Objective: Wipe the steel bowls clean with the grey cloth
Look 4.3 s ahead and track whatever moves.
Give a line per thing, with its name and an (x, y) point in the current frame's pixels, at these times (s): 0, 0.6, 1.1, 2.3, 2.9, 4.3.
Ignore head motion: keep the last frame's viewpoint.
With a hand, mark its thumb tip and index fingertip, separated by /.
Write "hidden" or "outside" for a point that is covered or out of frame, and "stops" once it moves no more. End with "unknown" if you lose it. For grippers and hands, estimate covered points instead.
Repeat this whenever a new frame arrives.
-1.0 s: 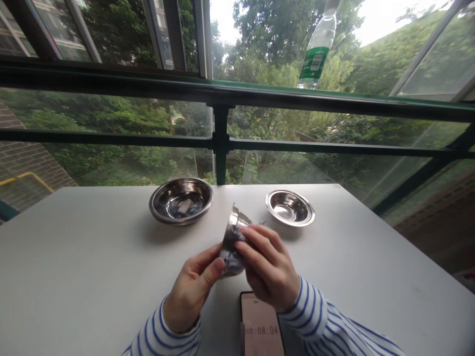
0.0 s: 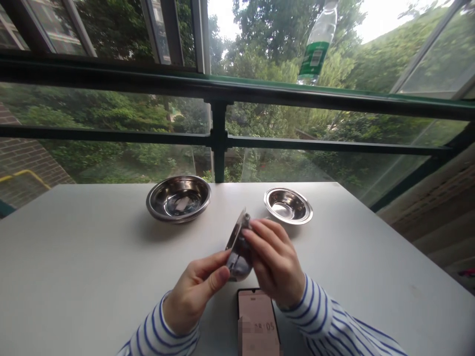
deep steel bowl: (241, 245) (241, 242) (235, 236) (238, 242) (239, 247) (240, 247)
grey cloth: (249, 237) (240, 246) (233, 247) (240, 242) (245, 239) (263, 241)
left hand: (231, 267)/(245, 247) (226, 266)/(240, 244) (217, 254)/(227, 240) (226, 267)/(243, 250) (226, 265)/(242, 249) (222, 260)/(236, 254)
right hand: (255, 256)/(241, 234) (252, 268)/(234, 250) (245, 276)/(227, 259) (249, 263)/(233, 244) (252, 257)/(238, 236) (264, 234)/(252, 217)

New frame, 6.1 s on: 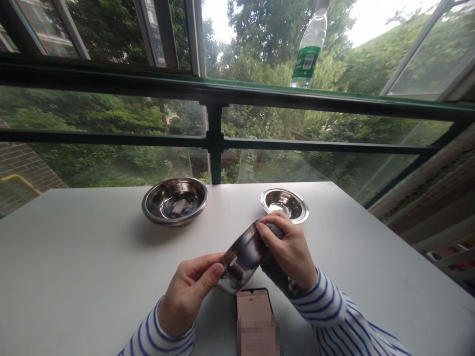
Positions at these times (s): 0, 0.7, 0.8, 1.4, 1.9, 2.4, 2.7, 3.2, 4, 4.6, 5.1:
deep steel bowl: (240, 257) (238, 256) (238, 257) (245, 260) (238, 257) (230, 247) (227, 245) (226, 244) (225, 243) (231, 246) (226, 244)
grey cloth: (275, 261) (272, 261) (273, 261) (276, 263) (272, 263) (272, 262) (271, 263) (271, 262) (266, 246) (254, 250) (239, 237)
left hand: (225, 267)/(238, 256) (222, 261)/(233, 249) (224, 262)/(235, 250) (230, 273)/(242, 254) (225, 263)/(237, 253) (212, 249)/(216, 250) (207, 248)/(212, 249) (209, 247)/(212, 247) (206, 245)/(212, 244) (214, 252)/(225, 245) (214, 250)/(220, 238)
right hand: (260, 225)/(257, 228) (260, 226)/(257, 229) (258, 226)/(256, 227) (262, 226)/(261, 231) (262, 229)/(261, 233) (259, 225)/(255, 228) (255, 226)/(253, 228) (256, 225)/(253, 228) (266, 229)/(266, 218) (254, 236)/(242, 214) (246, 250)/(235, 225)

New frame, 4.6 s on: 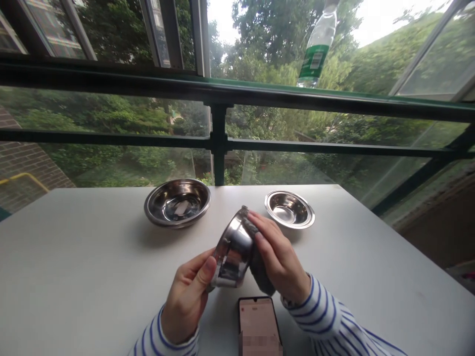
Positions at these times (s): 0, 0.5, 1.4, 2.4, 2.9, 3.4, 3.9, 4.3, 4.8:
grey cloth: (258, 255) (242, 241) (242, 239) (234, 246) (240, 239) (264, 248) (260, 240) (260, 247) (259, 247)
left hand: (216, 257)/(228, 249) (216, 255)/(223, 242) (223, 264)/(234, 251) (217, 259)/(226, 247) (215, 254)/(226, 249) (212, 254)/(222, 246) (211, 263)/(218, 249) stops
right hand: (258, 240)/(245, 217) (249, 255)/(238, 229) (252, 266)/(238, 237) (244, 276)/(228, 249) (248, 272)/(231, 243) (267, 237)/(256, 217) (264, 245)/(253, 228) (265, 239)/(253, 225) (262, 239)/(251, 224)

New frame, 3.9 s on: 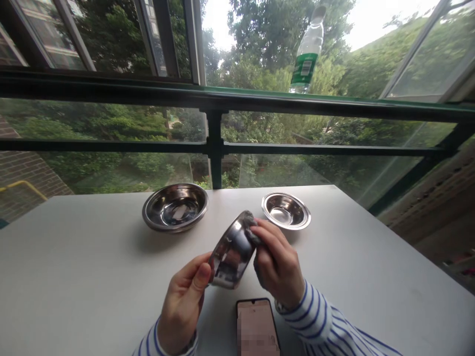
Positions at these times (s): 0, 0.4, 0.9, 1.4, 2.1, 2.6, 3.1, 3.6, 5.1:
deep steel bowl: (233, 250) (231, 249) (231, 248) (228, 246) (228, 242) (213, 241) (233, 237) (237, 237) (214, 240)
grey cloth: (257, 242) (257, 250) (256, 249) (239, 244) (239, 237) (223, 261) (230, 246) (231, 247) (273, 244)
left hand: (208, 267)/(215, 253) (207, 264)/(215, 252) (210, 265)/(216, 250) (208, 263)/(215, 248) (214, 269)/(218, 248) (196, 254)/(207, 235) (212, 267)/(219, 248) (215, 269)/(223, 252) (181, 242)/(188, 235)
right hand: (261, 247)/(249, 230) (262, 242)/(250, 227) (259, 242)/(248, 226) (246, 268)/(231, 248) (246, 264)/(234, 243) (222, 299)/(205, 293) (241, 272)/(225, 255) (238, 278)/(221, 257) (281, 218)/(279, 213)

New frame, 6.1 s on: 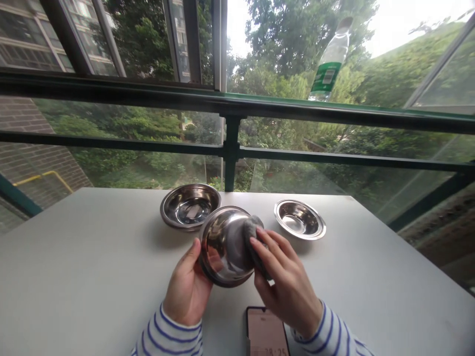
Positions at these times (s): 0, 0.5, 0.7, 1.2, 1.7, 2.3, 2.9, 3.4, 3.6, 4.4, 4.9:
deep steel bowl: (229, 246) (230, 255) (235, 255) (236, 261) (238, 263) (239, 259) (239, 264) (235, 253) (228, 248) (234, 254) (226, 248)
grey cloth: (255, 243) (251, 251) (246, 251) (248, 245) (239, 254) (238, 261) (243, 250) (235, 262) (245, 263) (243, 261) (246, 265)
left hand: (202, 241)/(209, 228) (207, 243)/(213, 241) (210, 242)/(218, 241) (215, 245)/(221, 243) (217, 245)/(225, 244) (216, 243)/(225, 244) (218, 245)/(228, 244) (207, 241)/(217, 239) (200, 241)/(207, 236) (204, 240)/(213, 237) (201, 240)/(210, 234)
right hand: (258, 274)/(248, 244) (248, 289)/(236, 262) (244, 288)/(230, 263) (250, 274)/(239, 250) (240, 289)/(227, 266) (239, 295)/(225, 276) (243, 279)/(233, 257) (232, 298)/(218, 286) (238, 298)/(225, 293) (244, 297)/(232, 275) (247, 303)/(233, 281)

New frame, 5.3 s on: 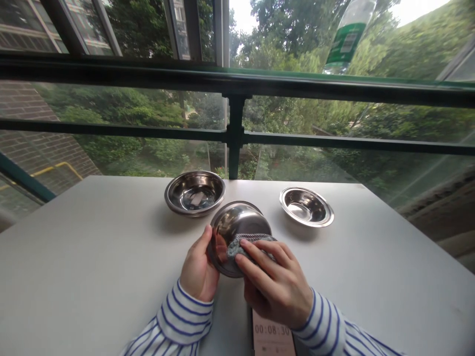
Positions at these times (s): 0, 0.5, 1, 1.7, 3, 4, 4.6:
deep steel bowl: (240, 239) (238, 238) (237, 240) (243, 241) (229, 231) (233, 235) (233, 238)
grey cloth: (249, 246) (254, 238) (249, 239) (240, 244) (248, 239) stops
left hand: (213, 227)/(221, 223) (214, 226)/(225, 223) (212, 229)/(221, 224) (221, 230)/(229, 232) (199, 227)/(207, 214) (209, 227)/(218, 221) (210, 228)/(219, 222)
right hand: (251, 279)/(237, 257) (256, 263)/(244, 241) (253, 267)/(241, 243) (236, 281)/(224, 257) (247, 268)/(235, 248) (251, 262)/(240, 238) (251, 262)/(239, 238)

